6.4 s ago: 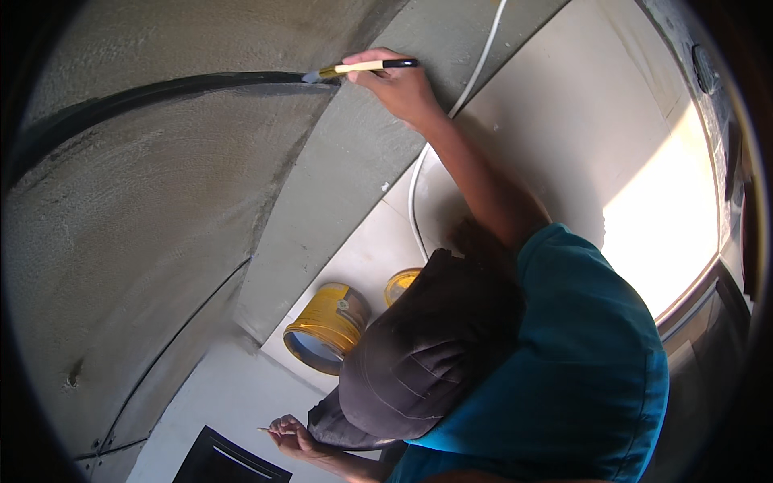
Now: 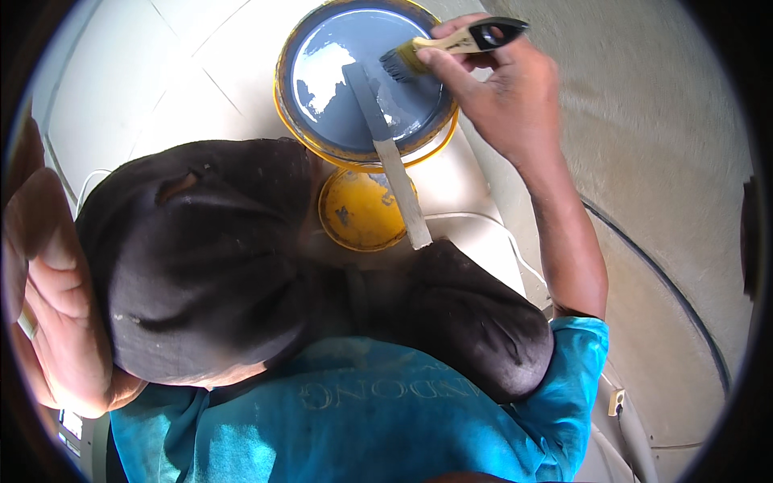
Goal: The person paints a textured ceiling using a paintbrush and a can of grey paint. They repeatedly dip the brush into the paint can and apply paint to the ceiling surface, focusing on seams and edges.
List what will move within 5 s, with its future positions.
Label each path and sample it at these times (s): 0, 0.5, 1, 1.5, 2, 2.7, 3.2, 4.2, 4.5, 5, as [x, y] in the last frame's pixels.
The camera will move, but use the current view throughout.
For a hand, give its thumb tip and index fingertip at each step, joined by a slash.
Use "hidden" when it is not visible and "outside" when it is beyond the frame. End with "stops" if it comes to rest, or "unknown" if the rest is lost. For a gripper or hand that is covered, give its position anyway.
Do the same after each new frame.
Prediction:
wide paintbrush with black-tipped wooden handle: [453, 45] [461, 61] [496, 94] [532, 204] [537, 197] [559, 199] [566, 218] [543, 190] [555, 191] [567, 200]
right hand: [416, 62]/[428, 39] [477, 54]/[469, 55] [523, 89]/[494, 90] [536, 213]/[529, 203] [547, 193]/[540, 191] [564, 192]/[560, 199] [570, 214]/[566, 218] [540, 185]/[548, 188] [556, 187]/[556, 187] [559, 191]/[567, 196]

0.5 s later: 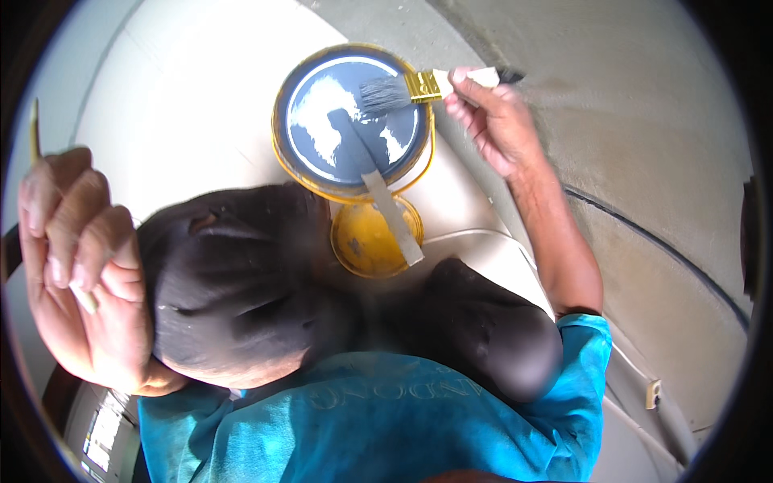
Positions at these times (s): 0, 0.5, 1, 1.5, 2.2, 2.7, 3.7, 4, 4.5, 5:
wide paintbrush with black-tipped wooden handle: [441, 83] [481, 110] [543, 219] [548, 211] [569, 209] [577, 228] [552, 203] [564, 202] [576, 210] [570, 232]
thin wooden detail brush: [54, 217] [82, 109] [83, 56] hidden hidden [70, 65] hidden hidden hidden hidden
left hand: [27, 185]/[25, 221] [69, 109]/[63, 152] unknown
right hand: [454, 74]/[449, 77] [506, 101]/[480, 107] [549, 227]/[541, 219] [558, 206]/[551, 205] [572, 202]/[569, 209] [581, 223]/[578, 228] [549, 198]/[557, 200] [565, 198]/[565, 198] [568, 202]/[576, 205] [572, 218]/[575, 229]

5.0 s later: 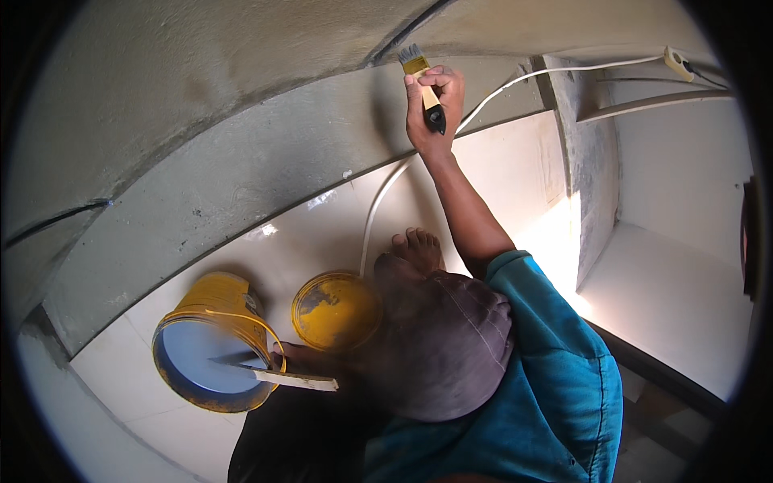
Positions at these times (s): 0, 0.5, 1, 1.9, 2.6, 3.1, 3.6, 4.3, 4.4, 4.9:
wide paintbrush with black-tipped wooden handle: [424, 88] [396, 83] [404, 67] [421, 53] [436, 54] [472, 44] [388, 77] [382, 71] [372, 82] [383, 72]
right hand: [406, 78]/[423, 80] [393, 75]/[399, 77] [399, 65]/[401, 60] [427, 58]/[425, 52] [430, 56]/[437, 52] [461, 57]/[472, 52] [388, 88]/[386, 80] [368, 77]/[376, 76] [358, 92]/[364, 92] [372, 80]/[377, 81]

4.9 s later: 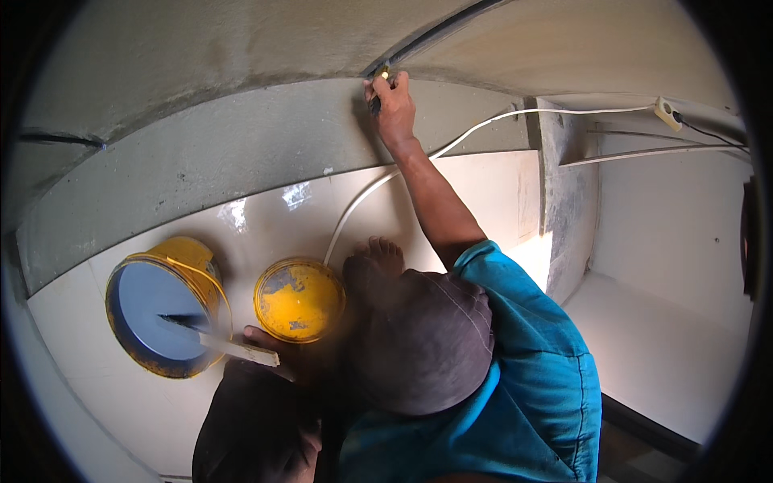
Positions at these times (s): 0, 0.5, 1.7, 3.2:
wide paintbrush with black-tipped wooden handle: [382, 82] [638, 16] hidden [118, 295]
right hand: [371, 89]/[375, 90] outside/[633, 11] unknown

